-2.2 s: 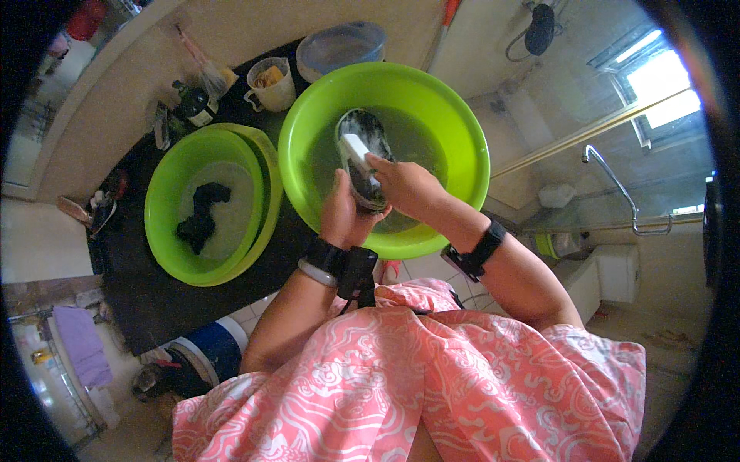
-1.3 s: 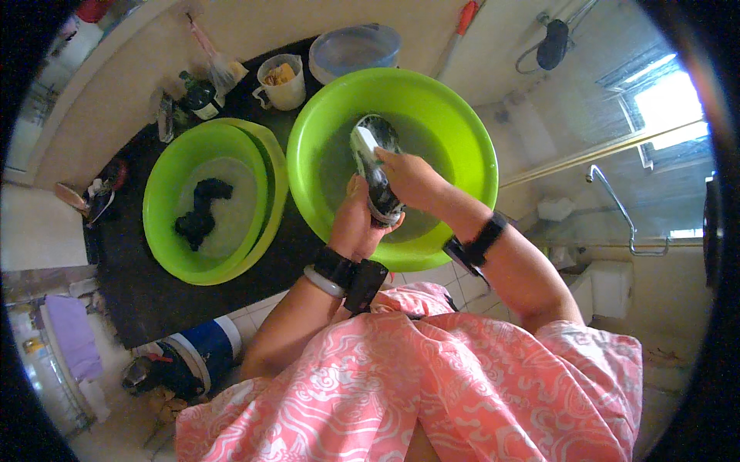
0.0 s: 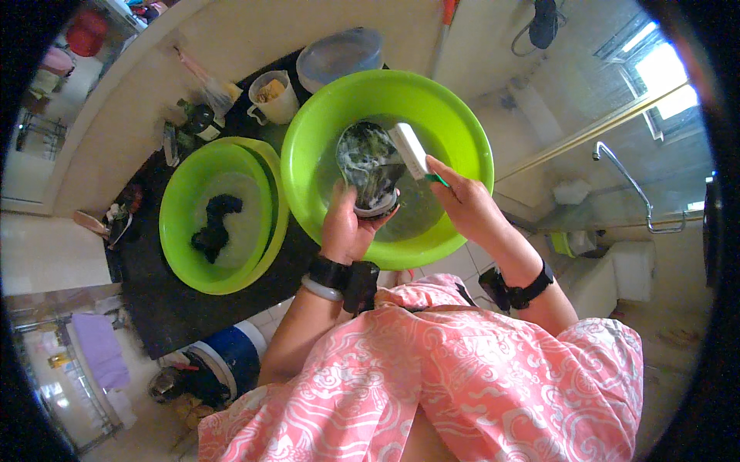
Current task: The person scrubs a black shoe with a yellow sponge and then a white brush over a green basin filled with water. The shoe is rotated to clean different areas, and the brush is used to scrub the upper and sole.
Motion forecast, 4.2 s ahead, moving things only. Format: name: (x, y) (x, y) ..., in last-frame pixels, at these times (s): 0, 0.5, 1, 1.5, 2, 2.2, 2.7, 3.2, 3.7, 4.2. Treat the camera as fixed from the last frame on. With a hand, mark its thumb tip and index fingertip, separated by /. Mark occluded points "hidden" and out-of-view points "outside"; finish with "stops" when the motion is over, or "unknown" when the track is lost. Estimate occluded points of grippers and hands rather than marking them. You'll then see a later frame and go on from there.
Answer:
white scrub brush with green handle: (412, 154) (371, 168) (401, 186) (407, 154) (376, 163) (380, 195) (367, 145) (378, 142) stops
left hand: (353, 184)/(359, 166) (366, 196)/(371, 169) (359, 191)/(361, 176) (349, 185)/(357, 187) (366, 203)/(357, 176) (362, 202)/(352, 167) (362, 198)/(353, 164) (363, 196)/(355, 161) stops
right hand: (434, 191)/(429, 164) (389, 197)/(385, 179) (427, 209)/(416, 183) (429, 179)/(420, 167) (407, 191)/(394, 172) (419, 215)/(404, 199) (376, 158)/(370, 143) (385, 159)/(381, 144) (390, 161)/(379, 147) (391, 161)/(388, 149)

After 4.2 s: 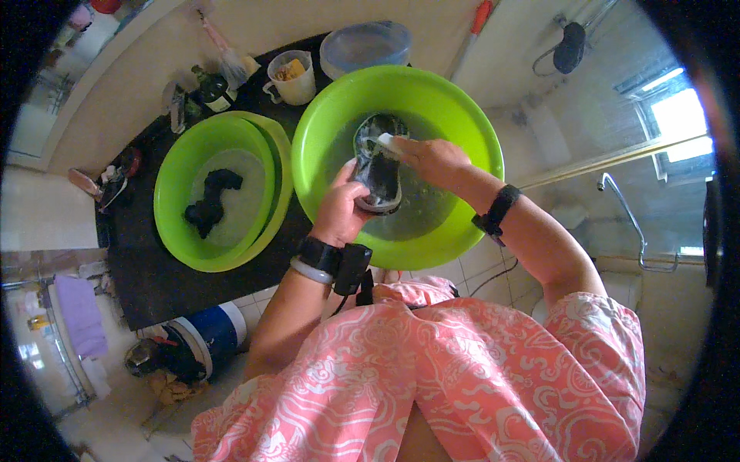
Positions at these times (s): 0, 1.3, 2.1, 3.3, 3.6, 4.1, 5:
white scrub brush with green handle: (390, 144) (378, 158) (378, 182) (380, 154) (375, 183) (415, 111) (376, 152)
left hand: (365, 191)/(368, 155) (367, 190)/(368, 150) (363, 188)/(365, 155) (361, 191)/(363, 156) (359, 189)/(358, 151) (345, 173)/(354, 162) (346, 175)/(354, 167)
right hand: (401, 159)/(398, 147) (400, 173)/(396, 165) (399, 191)/(386, 172) (401, 173)/(395, 163) (392, 194)/(393, 191) (415, 123)/(414, 121) (401, 170)/(389, 157)

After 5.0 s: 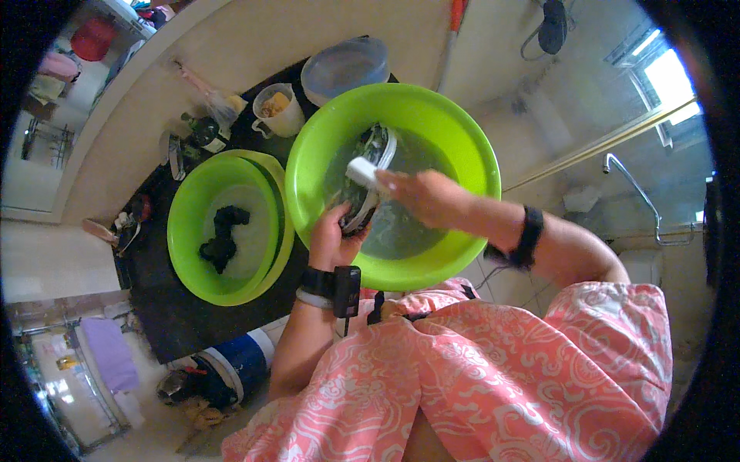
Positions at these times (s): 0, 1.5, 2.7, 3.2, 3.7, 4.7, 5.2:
white scrub brush with green handle: (368, 176) (374, 196) (366, 182) (355, 220) (370, 167) (374, 147) (410, 111)
left hand: (343, 202)/(349, 192) (339, 197)/(350, 194) (364, 213)/(358, 199) (360, 206)/(357, 197) (346, 194)/(356, 185) (358, 209)/(359, 194) (351, 227)/(351, 193)
right hand: (394, 190)/(382, 178) (404, 223)/(387, 190) (386, 195)/(366, 169) (382, 218)/(347, 202) (380, 184)/(361, 156) (387, 167)/(366, 150) (412, 125)/(406, 119)

